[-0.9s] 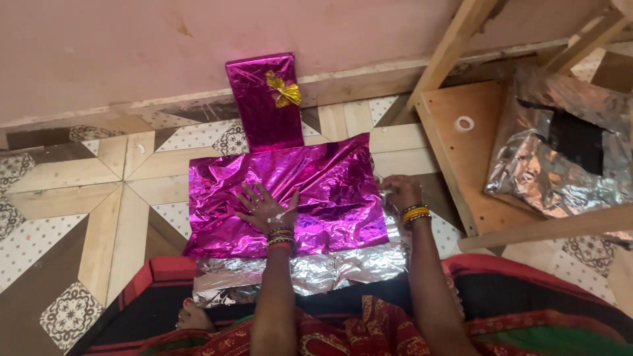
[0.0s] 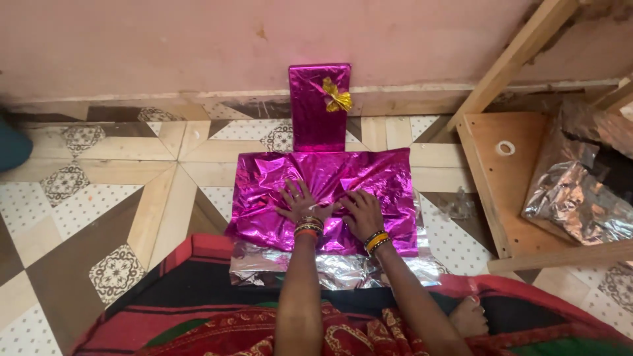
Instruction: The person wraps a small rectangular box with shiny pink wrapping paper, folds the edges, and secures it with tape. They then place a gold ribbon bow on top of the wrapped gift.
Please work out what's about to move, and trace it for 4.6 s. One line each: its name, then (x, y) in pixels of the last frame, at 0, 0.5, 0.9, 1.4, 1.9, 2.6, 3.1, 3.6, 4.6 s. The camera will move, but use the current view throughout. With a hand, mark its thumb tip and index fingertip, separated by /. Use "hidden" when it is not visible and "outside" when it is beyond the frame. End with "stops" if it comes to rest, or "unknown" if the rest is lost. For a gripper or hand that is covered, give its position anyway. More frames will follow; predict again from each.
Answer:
left hand: (343, 205)/(298, 177) (317, 210)/(276, 189) (313, 214)/(273, 191) (333, 205)/(304, 181) (330, 211)/(310, 187) (257, 213)/(224, 217) (289, 181)/(272, 160) (269, 176)/(254, 152) (333, 206)/(316, 178)
right hand: (344, 215)/(344, 199) (345, 207)/(348, 197) (348, 209)/(356, 198) (350, 211)/(359, 199) (374, 212)/(383, 201) (315, 209)/(328, 180) (315, 211)/(328, 183) (314, 212)/(328, 185) (321, 217)/(333, 184)

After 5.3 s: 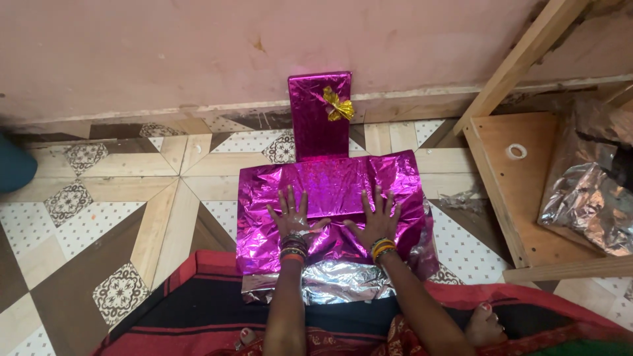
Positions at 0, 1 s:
right hand: (345, 221)/(366, 189) (369, 218)/(379, 193)

